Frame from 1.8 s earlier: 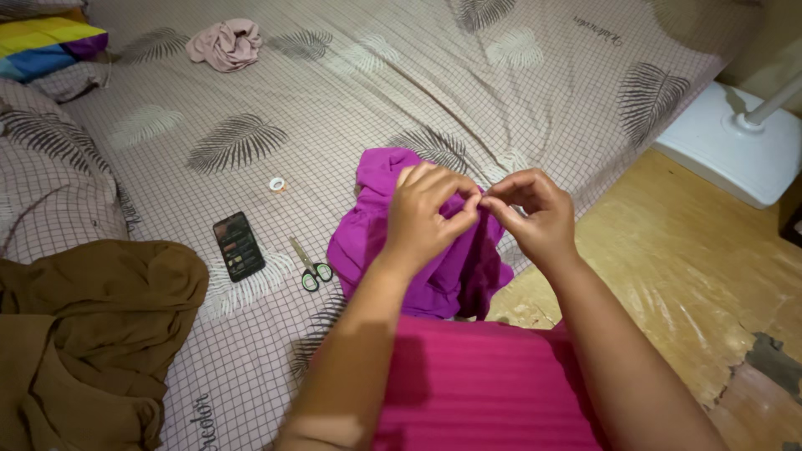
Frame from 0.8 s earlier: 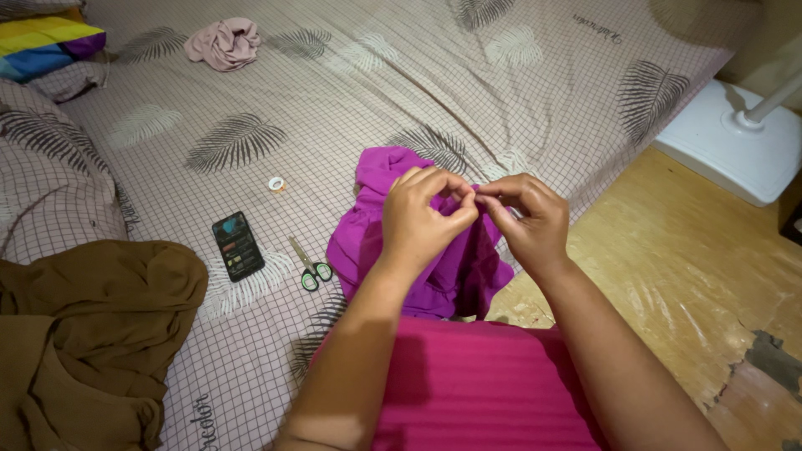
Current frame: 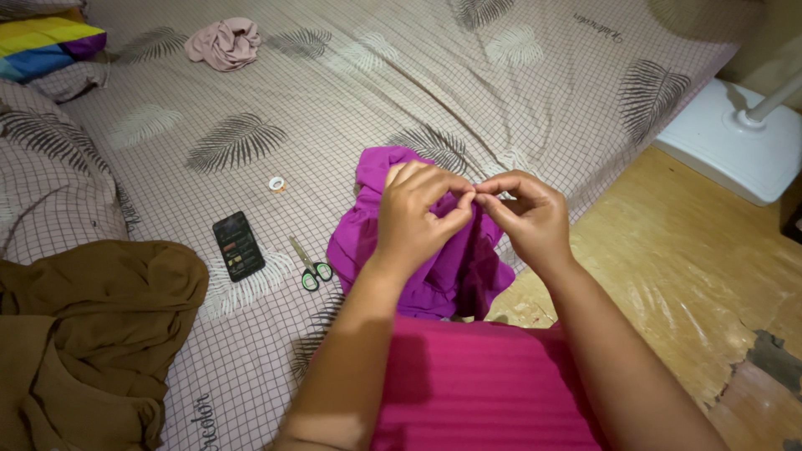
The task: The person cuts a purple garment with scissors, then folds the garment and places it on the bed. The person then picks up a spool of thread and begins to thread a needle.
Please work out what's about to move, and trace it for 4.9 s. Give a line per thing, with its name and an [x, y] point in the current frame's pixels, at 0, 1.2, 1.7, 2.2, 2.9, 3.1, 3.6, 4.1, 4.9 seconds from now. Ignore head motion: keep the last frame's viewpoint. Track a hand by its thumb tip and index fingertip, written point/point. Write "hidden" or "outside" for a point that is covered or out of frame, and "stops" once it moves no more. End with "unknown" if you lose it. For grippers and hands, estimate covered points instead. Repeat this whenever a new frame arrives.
purple garment: [422, 244] [421, 244] [421, 245] [422, 245] [421, 246] [421, 246] [423, 246] [427, 247] [401, 239]
left hand: [472, 194]/[465, 192] [475, 192]/[474, 188] [472, 193]/[471, 186] [471, 192]/[470, 186] [467, 193]/[461, 191] [468, 193]/[461, 192] [467, 194]/[462, 190] [457, 198]/[461, 198] [318, 180]/[323, 177]
right hand: [482, 199]/[483, 188] [489, 186]/[491, 182] [485, 188]/[487, 184] [483, 190]/[486, 186] [482, 195]/[485, 188] [481, 193]/[487, 184] [484, 193]/[480, 185] [482, 194]/[480, 186] [409, 183]/[410, 176]

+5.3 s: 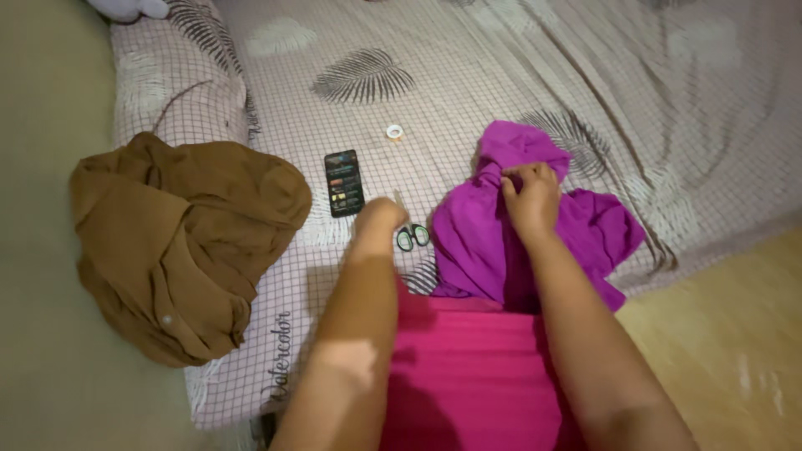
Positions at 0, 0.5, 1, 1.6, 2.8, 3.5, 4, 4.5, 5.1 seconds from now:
purple garment: [514, 225] [521, 221] [528, 230] [528, 249] [556, 269] [558, 270] [557, 259] [557, 264] [557, 267]
black-handled scissors: [410, 229] [410, 229] [425, 214] [560, 185] outside outside [773, 259] [744, 256] [801, 267]
left hand: [404, 217]/[390, 216] [420, 231]/[410, 233] [429, 227]/[421, 229] [544, 183]/[535, 148] [628, 200]/[624, 213] [591, 246]/[571, 229] [568, 175]/[564, 151] [604, 214]/[592, 178] [611, 213]/[594, 182]
right hand: [503, 181]/[508, 173] [481, 173]/[482, 162] [473, 187]/[472, 179] [540, 193]/[559, 165] [725, 258]/[748, 240] [693, 258]/[722, 234] [660, 265]/[670, 241] [621, 251]/[645, 226] [658, 236]/[694, 219]

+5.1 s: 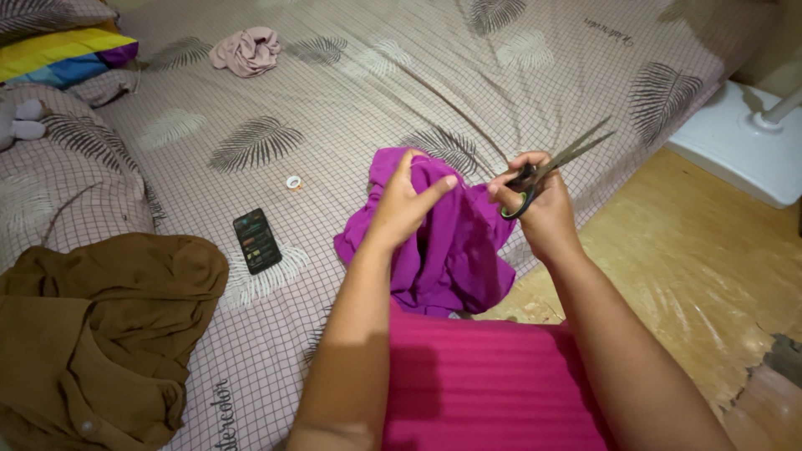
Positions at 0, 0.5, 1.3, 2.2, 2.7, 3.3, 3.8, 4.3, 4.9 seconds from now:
black-handled scissors: [546, 170] [548, 172] [493, 217] [540, 210] [563, 208] [549, 225] [536, 217] [548, 220] [544, 220]
left hand: [453, 180]/[435, 160] [462, 187]/[446, 171] [445, 180]/[428, 161] [480, 166]/[464, 155] [494, 165]/[481, 157] [484, 171]/[469, 161] [490, 195]/[477, 178] [497, 199]/[484, 180] [512, 209]/[500, 187]
right hand: [493, 186]/[513, 165] [494, 189]/[515, 168] [480, 244]/[490, 226] [523, 226]/[536, 230] [545, 230]/[559, 222] [535, 263]/[552, 229] [534, 245]/[530, 244] [549, 246]/[545, 247] [541, 246]/[539, 248]

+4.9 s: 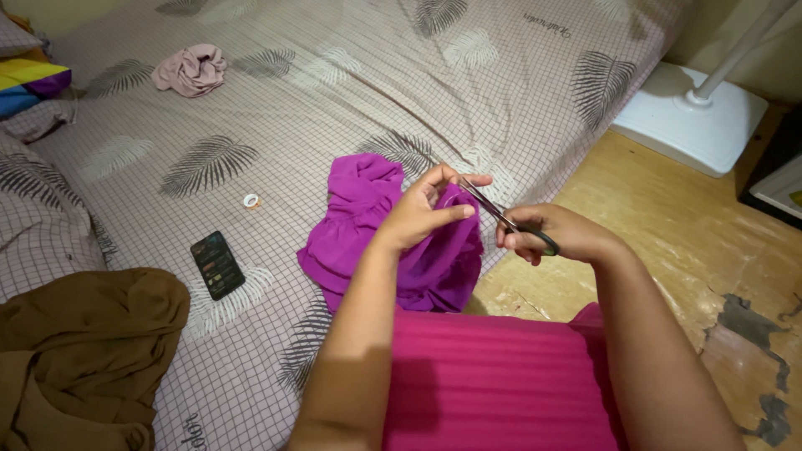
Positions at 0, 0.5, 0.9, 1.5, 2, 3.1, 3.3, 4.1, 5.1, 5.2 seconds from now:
black-handled scissors: [504, 218] [505, 216] [526, 187] [512, 178] [528, 172] [483, 227] [483, 224] [481, 227] [484, 218] [489, 206]
left hand: [471, 210]/[456, 190] [474, 201]/[456, 184] [472, 200]/[453, 184] [478, 214]/[476, 199] [449, 178]/[458, 191] [426, 160]/[437, 170] [430, 162]/[442, 171] [434, 168]/[441, 173] [443, 170]/[446, 180] [443, 169]/[446, 179]
right hand: [503, 244]/[502, 246] [499, 236]/[504, 244] [506, 210]/[503, 205] [483, 200]/[490, 187] [497, 191]/[504, 179] [469, 247]/[476, 251] [471, 242]/[478, 247] [458, 247]/[469, 241] [459, 238]/[483, 238] [463, 221]/[479, 220]

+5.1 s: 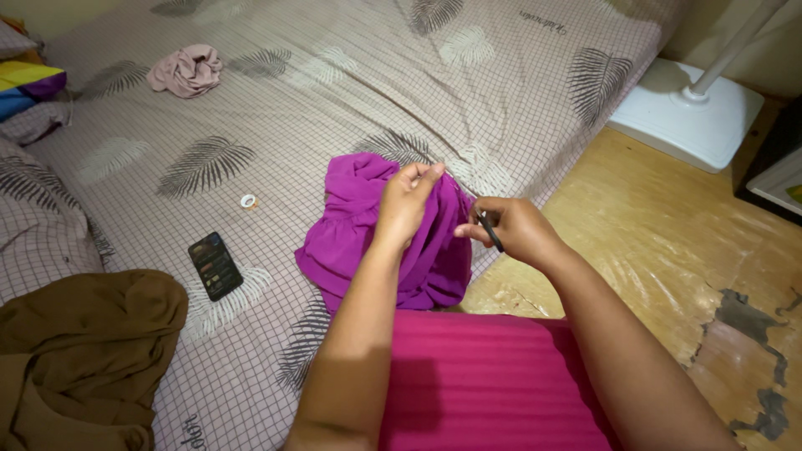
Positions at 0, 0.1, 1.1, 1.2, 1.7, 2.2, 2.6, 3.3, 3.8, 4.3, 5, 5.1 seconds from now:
black-handled scissors: [480, 215] [485, 204] [486, 194] [494, 205] [476, 218] [486, 215] [510, 223] [518, 232] [518, 227] [520, 233] stops
left hand: [439, 168]/[442, 178] [439, 167]/[442, 177] [445, 179]/[449, 180] [440, 176]/[444, 176] [448, 178]/[449, 178] [459, 180]/[460, 180] [478, 187]/[480, 187] [492, 200]/[495, 199] [492, 198]/[491, 200] [490, 219]/[492, 215] stops
right hand: [455, 236]/[479, 235] [459, 219]/[475, 218] [469, 221]/[477, 210] [467, 218]/[476, 202] [452, 232]/[469, 222] [464, 228]/[481, 225] [488, 241]/[509, 239] [497, 247]/[502, 236] [495, 245]/[517, 246] [501, 259]/[516, 242] [502, 259]/[522, 247] [504, 258]/[520, 247]

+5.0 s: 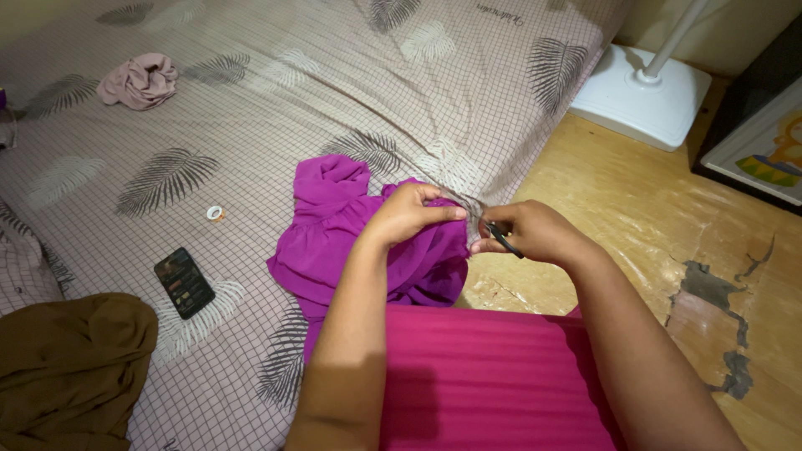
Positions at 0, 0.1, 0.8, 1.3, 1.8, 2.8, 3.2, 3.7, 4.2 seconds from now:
black-handled scissors: [489, 225] [491, 225] [472, 193] [471, 211] [466, 212] [475, 213] [478, 217] [475, 215] [480, 188]
left hand: [460, 215]/[463, 210] [459, 216]/[460, 212] [447, 200]/[447, 195] [427, 180]/[430, 177] [430, 180]/[432, 177] [438, 189]/[443, 187] [451, 203]/[452, 202] [447, 193]/[448, 193] [439, 181]/[437, 188]
right hand: [472, 253]/[492, 239] [474, 251]/[490, 239] [457, 215]/[459, 210] [450, 230]/[459, 215] [444, 230]/[463, 223] [456, 236]/[470, 227] [461, 243]/[478, 230] [458, 237]/[462, 215] [463, 205]/[468, 203]

